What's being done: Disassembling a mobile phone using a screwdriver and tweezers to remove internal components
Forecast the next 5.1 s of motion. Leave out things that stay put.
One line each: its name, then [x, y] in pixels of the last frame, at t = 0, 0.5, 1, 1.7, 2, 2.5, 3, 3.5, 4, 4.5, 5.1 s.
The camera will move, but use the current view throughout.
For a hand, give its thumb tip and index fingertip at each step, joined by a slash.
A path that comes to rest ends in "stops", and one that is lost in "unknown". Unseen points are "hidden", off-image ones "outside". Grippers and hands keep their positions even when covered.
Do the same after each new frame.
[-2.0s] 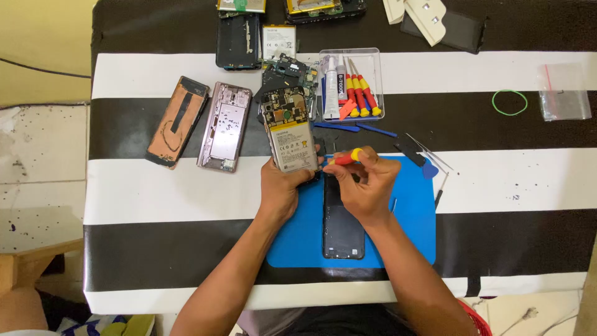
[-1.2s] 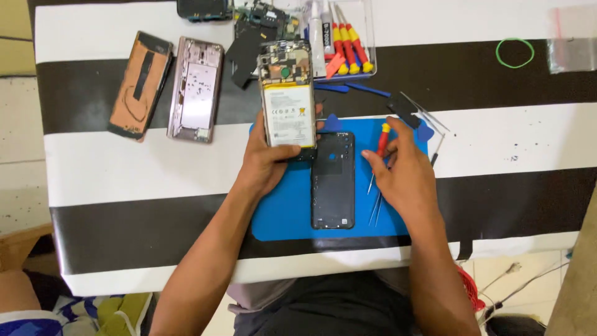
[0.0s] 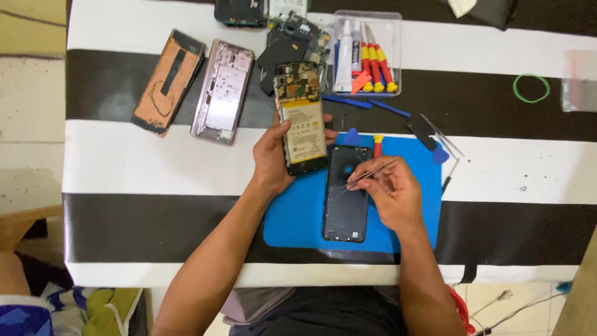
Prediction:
opened phone with exposed battery: [302, 119] [297, 122] [290, 117] [291, 118] [291, 118] [298, 127] [293, 127] [292, 126] [291, 126] [288, 127] [303, 132]
metal tweezers: [370, 173] [364, 176] [368, 174] [364, 180] [365, 179] [357, 200] [334, 213] [333, 212] [332, 211] [327, 209] [408, 214]
left hand: [288, 123]/[304, 98] [262, 111]/[318, 107] [268, 113]/[298, 96] [274, 114]/[304, 99] [276, 115]/[303, 99] [287, 126]/[291, 109] [288, 119]/[276, 107] [292, 123]/[303, 111] [296, 121]/[298, 105] [296, 135]/[287, 107] [293, 129]/[305, 114]
right hand: [360, 180]/[368, 168] [353, 178]/[362, 170] [356, 176]/[364, 170] [350, 180]/[359, 178] [351, 178]/[360, 178] [348, 195]/[360, 202] [320, 205]/[328, 213] [316, 205]/[326, 212] [315, 204]/[326, 215] [315, 206]/[322, 215] [384, 205]/[405, 206]

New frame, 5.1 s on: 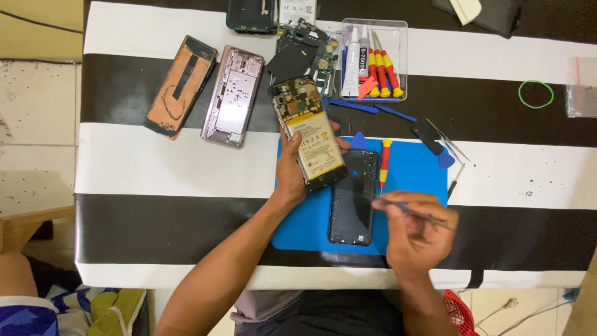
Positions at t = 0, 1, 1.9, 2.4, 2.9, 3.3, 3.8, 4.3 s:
metal tweezers: [415, 214] [352, 190] stops
left hand: [299, 131]/[311, 117] [298, 134]/[341, 129] [299, 132]/[343, 127] [314, 125]/[350, 127] [299, 131]/[342, 126] [300, 131]/[342, 127] [308, 130]/[347, 124] [296, 130]/[340, 126]
right hand: [390, 206]/[411, 206] [338, 187]/[354, 193] stops

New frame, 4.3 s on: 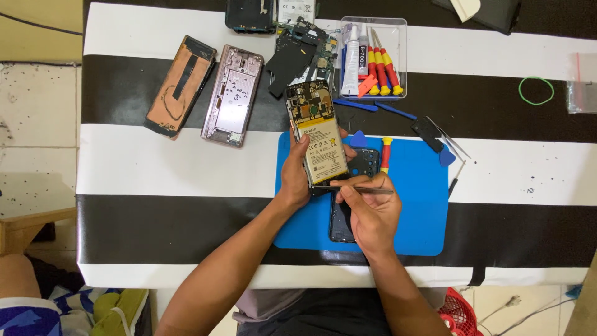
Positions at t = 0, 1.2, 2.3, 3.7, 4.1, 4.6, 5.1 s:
opened phone with exposed battery: [317, 136] [323, 134] [328, 131] [327, 126] [332, 131] [334, 128] [315, 122]
red and yellow screwdriver: [385, 160] [385, 160] [385, 160] [385, 160] [385, 160] [389, 164] [390, 141]
metal tweezers: [354, 189] [361, 188] [374, 183] [429, 199] [421, 193] stops
left hand: [299, 128]/[342, 124] [317, 172]/[326, 115] [330, 179]/[331, 112] [329, 175]/[308, 102] [331, 183]/[317, 103] [316, 172]/[321, 100] [330, 155]/[294, 99]
right hand: [343, 187]/[360, 190] [346, 186]/[362, 193] [366, 182]/[381, 184] [419, 200]/[436, 180] [387, 164]/[407, 146] [380, 163]/[390, 134] [384, 152]/[424, 111]

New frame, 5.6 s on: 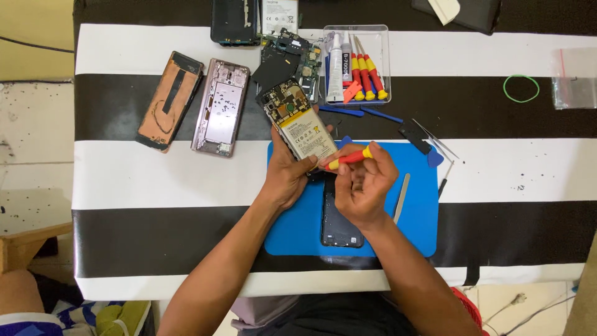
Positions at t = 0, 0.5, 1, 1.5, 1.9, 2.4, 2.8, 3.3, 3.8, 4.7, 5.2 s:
red and yellow screwdriver: [346, 160] [346, 161] [346, 161] [335, 171] [328, 171] [313, 166] [310, 166] [309, 168] [316, 168] [323, 162] [314, 167]
left hand: [320, 156]/[281, 105] [321, 154]/[279, 105] [320, 154]/[281, 106] [318, 156]/[278, 106] [320, 158]/[282, 106] [316, 156]/[291, 106] [312, 154]/[294, 107] [310, 153]/[291, 114] stops
right hand: [343, 167]/[375, 142] [345, 167]/[375, 142] [343, 166]/[375, 142] [337, 172]/[364, 147] [330, 175]/[339, 154] [327, 159]/[318, 155] [303, 177]/[314, 168] [306, 176]/[308, 167] [309, 171]/[322, 165] [312, 170]/[325, 155] [309, 167]/[321, 156]

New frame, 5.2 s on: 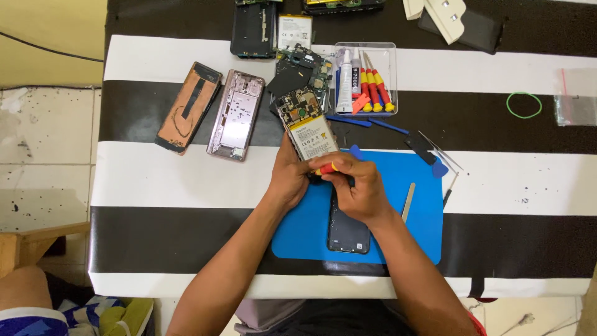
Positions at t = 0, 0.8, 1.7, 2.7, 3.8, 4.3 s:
red and yellow screwdriver: [325, 170] [323, 172] [385, 145] [373, 149] [379, 148] [384, 148]
right hand: [319, 171]/[331, 160] [314, 176]/[334, 166] [377, 147]/[425, 129] [363, 151]/[407, 129] [371, 148]/[417, 128] [379, 147]/[426, 129]

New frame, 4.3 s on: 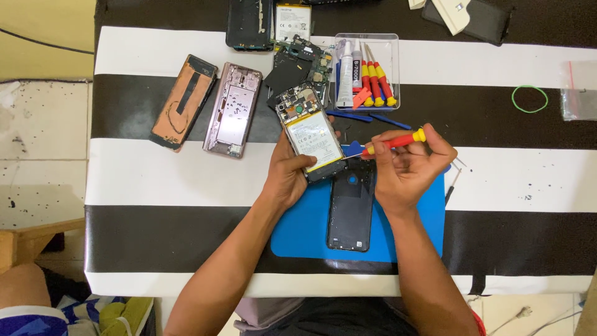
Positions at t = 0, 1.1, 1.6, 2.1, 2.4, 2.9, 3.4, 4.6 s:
red and yellow screwdriver: [386, 145] [351, 157] [343, 162] [330, 167] [329, 166] [332, 163] [342, 162] [326, 168]
right hand: [381, 144]/[430, 126] [340, 162]/[377, 140] [332, 165]/[364, 144] [329, 166]/[344, 151] [324, 170]/[345, 152] [327, 168]/[346, 148] [323, 164]/[358, 152] [325, 169]/[333, 161]

